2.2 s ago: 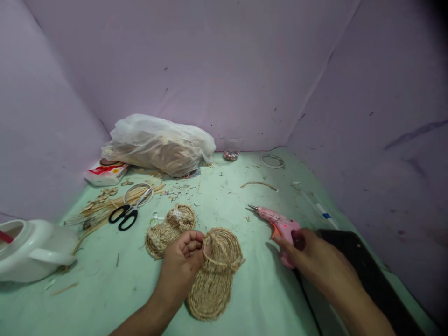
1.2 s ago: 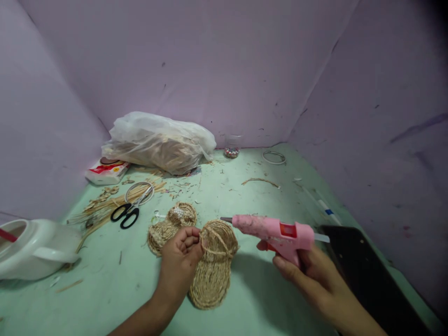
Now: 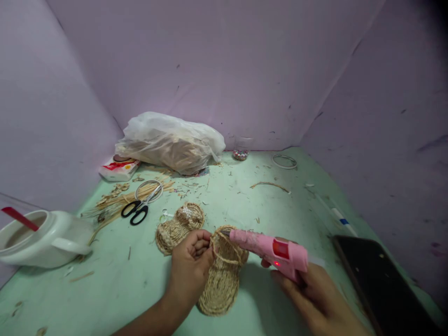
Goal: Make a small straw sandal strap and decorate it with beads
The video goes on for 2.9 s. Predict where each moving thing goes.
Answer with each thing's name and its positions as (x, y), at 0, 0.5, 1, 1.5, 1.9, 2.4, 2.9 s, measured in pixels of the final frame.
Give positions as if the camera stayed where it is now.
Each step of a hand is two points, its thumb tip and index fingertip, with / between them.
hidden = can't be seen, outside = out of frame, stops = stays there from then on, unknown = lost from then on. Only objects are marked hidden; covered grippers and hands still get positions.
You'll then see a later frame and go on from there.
pink hot glue gun: (276, 252) (276, 252) (276, 253) (277, 252) (278, 251) (277, 253) (287, 253)

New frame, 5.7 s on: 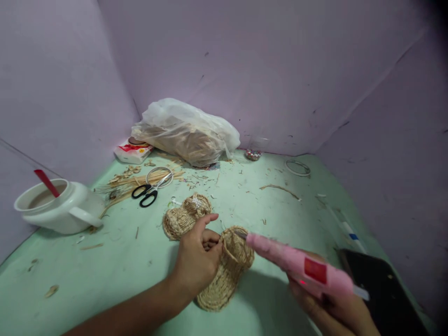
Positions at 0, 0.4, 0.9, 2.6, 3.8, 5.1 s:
pink hot glue gun: (305, 268) (296, 254) (289, 256) (317, 313) (319, 315) (329, 303)
plain woven straw sandal: (226, 270) (227, 267) (227, 268) (226, 247) (226, 247) (227, 256)
left hand: (224, 243)/(217, 218) (225, 240)/(214, 218) (225, 240)/(217, 218) (217, 271)/(247, 269) (218, 273)/(249, 272) (219, 270)/(228, 276)
right hand: (295, 283)/(286, 261) (289, 273)/(278, 264) (284, 277)/(279, 280) outside/(302, 303) (317, 333)/(293, 304) (319, 328)/(296, 306)

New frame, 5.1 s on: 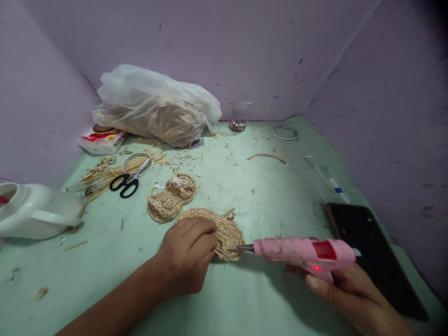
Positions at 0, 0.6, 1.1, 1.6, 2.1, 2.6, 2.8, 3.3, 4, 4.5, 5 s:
pink hot glue gun: (311, 254) (312, 214) (294, 195) stops
plain woven straw sandal: (214, 231) (216, 228) (214, 253) (215, 250) (222, 257) (224, 259) (226, 260) (227, 263) (227, 264) (227, 266) (224, 261)
left hand: (207, 245)/(215, 249) (209, 241)/(216, 241) (214, 228)/(205, 229) (220, 232)/(211, 231) (217, 211)/(212, 214) (220, 216)/(213, 221) (222, 220)/(213, 224) (218, 224)/(212, 224) (218, 224)/(212, 225) (218, 218)/(212, 221) (217, 214)/(217, 211)
right hand: (303, 276)/(282, 261) (309, 236)/(301, 240) (290, 201)/(291, 210) (228, 223)/(230, 203) (228, 220)/(228, 224) (223, 223)/(226, 224) (224, 223)/(226, 224) (226, 228)/(228, 229) (226, 228)/(227, 229) (224, 231)/(225, 232) (225, 222)/(229, 225)

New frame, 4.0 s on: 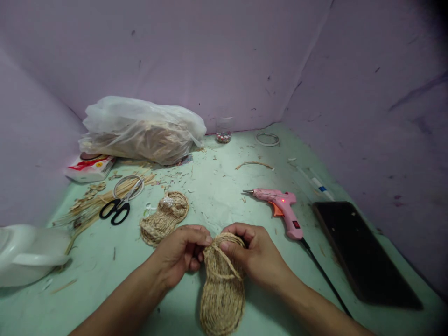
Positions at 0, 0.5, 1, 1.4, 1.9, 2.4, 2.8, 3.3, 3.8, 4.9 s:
plain woven straw sandal: (223, 284) (223, 286) (220, 281) (221, 280) (220, 266) (223, 268) (225, 270) (225, 271) (225, 271) (220, 263)
left hand: (211, 241)/(205, 243) (210, 235)/(205, 239) (209, 231)/(209, 228) (215, 242)/(218, 243) (209, 240)/(207, 223) (216, 243)/(220, 237) (213, 247)/(226, 244) (213, 244)/(222, 252) (212, 246)/(221, 254) (215, 232)/(216, 235)
right hand: (219, 245)/(220, 245) (217, 248)/(218, 249) (217, 239)/(222, 241) (217, 238)/(223, 240) (220, 241)/(222, 236) (218, 245)/(226, 237) (217, 245)/(225, 237) (217, 246)/(224, 238) (217, 246)/(225, 238) (218, 239)/(225, 232)

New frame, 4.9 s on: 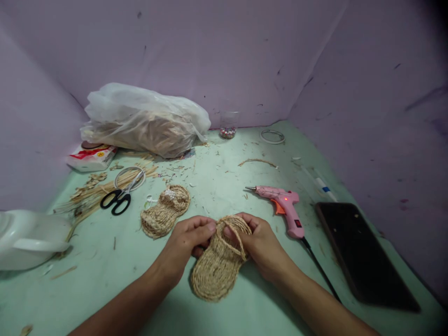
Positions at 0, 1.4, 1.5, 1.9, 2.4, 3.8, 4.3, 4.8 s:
plain woven straw sandal: (221, 258) (210, 220) (211, 221) (208, 219) (210, 227) stops
left hand: (217, 227)/(218, 229) (201, 237)/(214, 221) (199, 239)/(213, 217) (204, 238)/(207, 211) (105, 183)/(109, 176) unknown
right hand: (220, 233)/(226, 228) (245, 208)/(241, 216) (249, 204)/(239, 213) (267, 198)/(259, 210) (258, 209)/(260, 203) unknown

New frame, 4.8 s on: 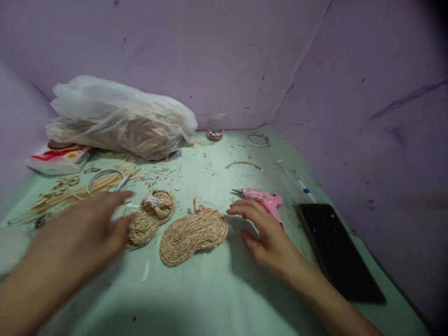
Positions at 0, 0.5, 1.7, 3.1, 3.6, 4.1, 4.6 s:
plain woven straw sandal: (194, 234) (194, 233) (206, 254) (208, 258) (211, 255) stops
left hand: (132, 216)/(132, 199) (181, 261)/(181, 233) (190, 248)/(187, 262) (194, 232)/(195, 238) (195, 230)/(200, 235) (187, 228)/(191, 229) (195, 227)/(199, 230)
right hand: (239, 229)/(225, 215) (230, 225)/(212, 215) (234, 235)/(229, 219) (215, 238)/(210, 241) (215, 232)/(211, 223) (214, 229)/(212, 224) (226, 228)/(222, 219)

